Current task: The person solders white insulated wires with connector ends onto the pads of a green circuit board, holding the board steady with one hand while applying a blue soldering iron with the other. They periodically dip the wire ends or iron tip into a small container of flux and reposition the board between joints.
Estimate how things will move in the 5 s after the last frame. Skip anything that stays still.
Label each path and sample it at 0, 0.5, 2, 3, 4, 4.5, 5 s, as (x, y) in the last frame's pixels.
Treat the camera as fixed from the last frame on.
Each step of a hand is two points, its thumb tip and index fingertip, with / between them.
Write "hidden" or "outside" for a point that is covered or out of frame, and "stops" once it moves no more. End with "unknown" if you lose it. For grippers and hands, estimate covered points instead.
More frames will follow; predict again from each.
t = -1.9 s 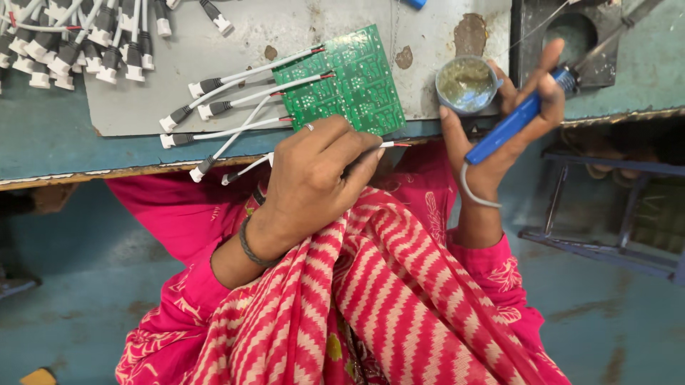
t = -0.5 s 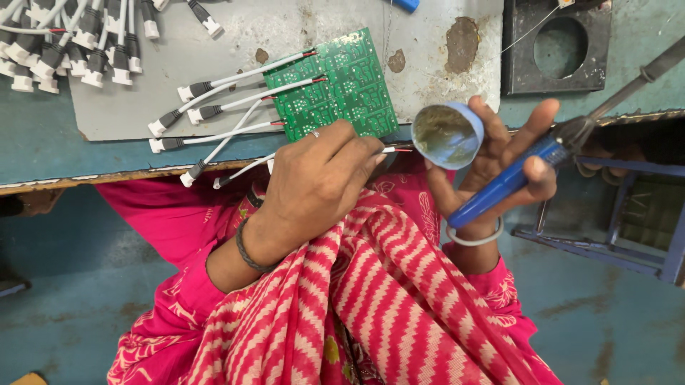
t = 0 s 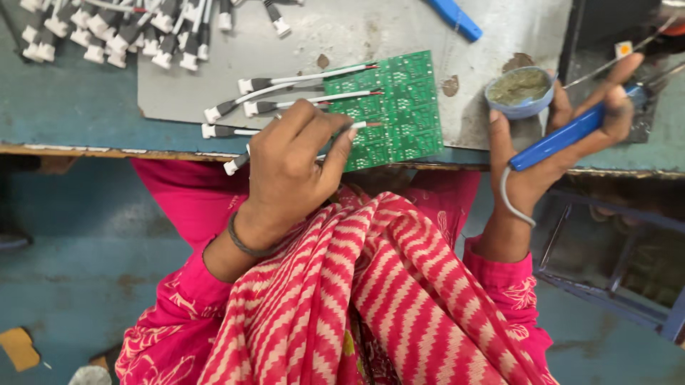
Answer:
blue soldering iron: (601, 115) (611, 151) (620, 175) (557, 182) (587, 249) (588, 242) (617, 229)
small blue flux container: (520, 92) (521, 106) stops
white wire with connector: (355, 126) (380, 129) (386, 132) (377, 131) (377, 132) (381, 134) (391, 135)
left hand: (351, 132)/(346, 123) (377, 135)/(371, 128) (381, 138)/(377, 133) (372, 135)/(367, 132) (371, 135)/(363, 132) (376, 137)/(368, 134) (386, 139)/(378, 134)
right hand: (491, 120)/(601, 98) (507, 140)/(615, 130) (663, 183)/(639, 170) (576, 184)/(573, 168) (611, 255)/(608, 245) (607, 248)/(606, 237) (663, 244)/(651, 226)

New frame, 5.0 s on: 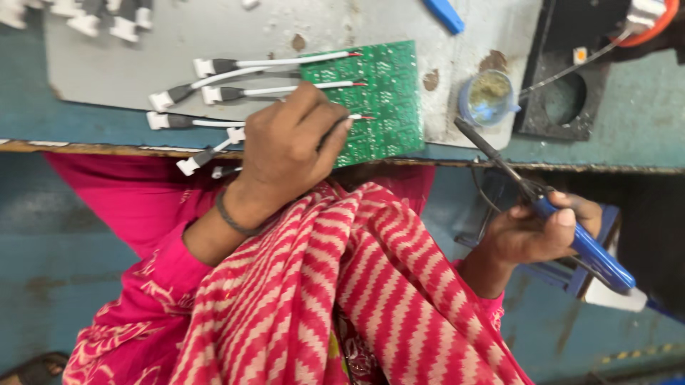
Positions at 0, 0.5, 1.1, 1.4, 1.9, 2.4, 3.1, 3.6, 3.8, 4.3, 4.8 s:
blue soldering iron: (544, 205) (529, 183) (511, 170) (511, 170) (507, 168) (517, 172) (503, 170) (516, 176) (517, 178) (507, 178) (507, 185)
white wire with connector: (353, 118) (362, 117) stops
left hand: (348, 122)/(340, 117) (358, 124)/(349, 116) stops
right hand: (577, 217)/(568, 202) (565, 188)/(549, 176) (537, 170)/(537, 157) (537, 170)/(540, 157) (531, 166)/(532, 154) (547, 173)/(548, 163) (526, 168)/(543, 158) (544, 177)/(562, 164) (544, 178)/(569, 166) (533, 178)/(550, 171) (533, 185)/(551, 176)

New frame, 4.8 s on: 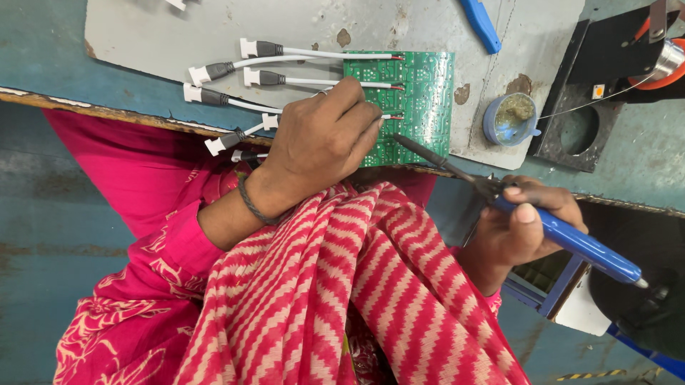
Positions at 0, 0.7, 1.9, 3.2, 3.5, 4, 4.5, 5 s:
blue soldering iron: (508, 203) (527, 200) (513, 190) (508, 190) (503, 194) (535, 201) (558, 223) (558, 226)
white wire with connector: (385, 117) (384, 118) (387, 117) (386, 115) (384, 114) (383, 113) (371, 111) (293, 84)
left hand: (380, 123)/(372, 117) (379, 122)/(372, 116) (381, 122)/(373, 116) (382, 118)/(371, 112) (380, 119)/(369, 111) (378, 117)/(366, 111) (368, 115)/(358, 107) (353, 100)/(346, 94)
right hand: (534, 207)/(551, 200) (557, 206)/(561, 195) (537, 192)/(542, 181) (531, 190)/(536, 183) (519, 194)/(534, 189) (565, 202)/(577, 196) (589, 231)/(587, 221) (583, 236)/(581, 223)

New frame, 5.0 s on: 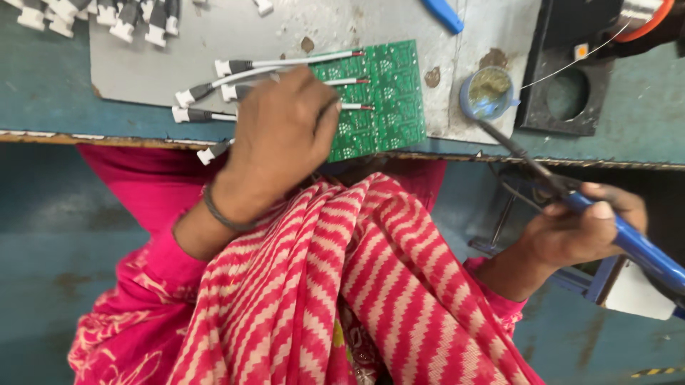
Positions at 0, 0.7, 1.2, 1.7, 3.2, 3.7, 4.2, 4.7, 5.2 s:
blue soldering iron: (580, 202) (594, 217) (553, 174) (496, 170) (530, 153) (520, 153) (517, 152) (525, 146) (528, 130)
small blue flux container: (487, 94) (487, 94) (487, 94) (487, 94) (468, 157) (454, 165) (454, 164) (458, 170) (467, 178)
white wire with connector: hidden hidden (433, 121) (418, 132) (406, 131) (378, 131) (380, 133) (380, 134) (389, 130)
right hand: (609, 210)/(607, 196) (631, 236)/(612, 218) (474, 177)/(533, 190) (431, 177)/(483, 183) (418, 183)/(517, 162) (417, 194)/(508, 167) (416, 192)/(505, 165) (423, 198)/(518, 161) (450, 204)/(538, 140)

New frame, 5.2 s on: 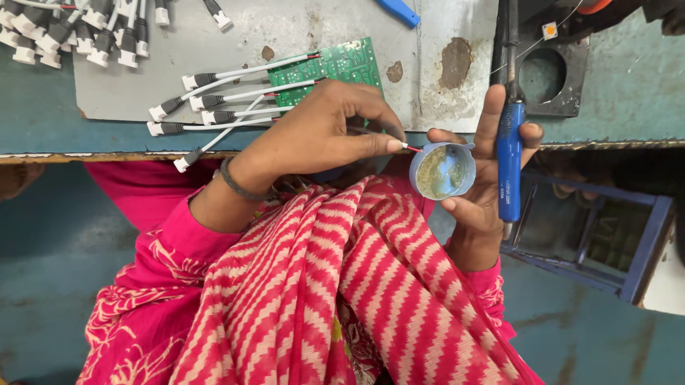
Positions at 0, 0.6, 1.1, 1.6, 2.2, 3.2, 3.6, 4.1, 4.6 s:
blue soldering iron: (512, 118) (509, 111) (512, 111) (511, 109) (516, 122) (498, 144) (507, 137) (524, 131) (516, 133)
small blue flux container: (443, 171) (442, 167) (443, 165) (442, 164) (429, 158) (411, 160) (418, 157) (428, 154) (424, 155)
white wire with connector: (364, 130) (366, 135) (361, 136) (368, 139) (385, 148) (379, 140) (383, 138) (383, 140) (259, 122)
left hand: (397, 153)/(399, 138) (395, 157)/(400, 143) (389, 157)/(394, 144) (392, 156)/(392, 143) (378, 156)/(372, 145) (373, 144)/(359, 142) (378, 144)/(365, 137) (378, 146)/(371, 137) (358, 146)/(363, 134)
right hand: (440, 201)/(524, 127) (440, 197)/(517, 128) (441, 195)/(519, 125) (440, 194)/(519, 124) (419, 189)/(506, 145) (396, 190)/(476, 163) (404, 187)/(488, 155) (414, 186)/(504, 155) (408, 186)/(496, 154)

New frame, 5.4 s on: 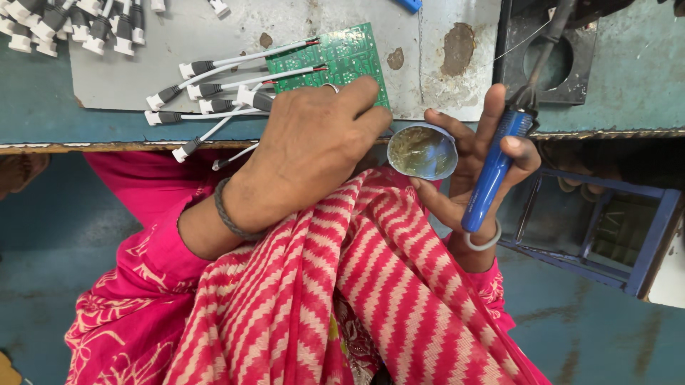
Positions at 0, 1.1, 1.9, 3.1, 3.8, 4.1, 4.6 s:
blue soldering iron: (516, 124) (519, 97) (539, 88) (537, 120) (539, 120) (551, 87) (536, 60)
small blue flux container: (422, 152) (439, 155) (450, 135) (433, 154) (436, 153) (453, 111) (452, 71)
white wire with connector: (261, 101) (272, 106) (265, 104) (386, 136) (385, 137) (383, 135) (356, 114)
left hand: (365, 130)/(367, 123) (365, 146)/(385, 143) (358, 142)/(379, 130) (377, 145)/(375, 124) (378, 149)/(374, 128) (373, 151)/(368, 129) (344, 128)/(345, 111)
right hand: (409, 185)/(501, 143) (440, 188)/(526, 107) (445, 165)/(543, 96) (421, 187)/(522, 146) (425, 186)/(527, 145) (435, 140)/(535, 106) (429, 97)/(514, 60)

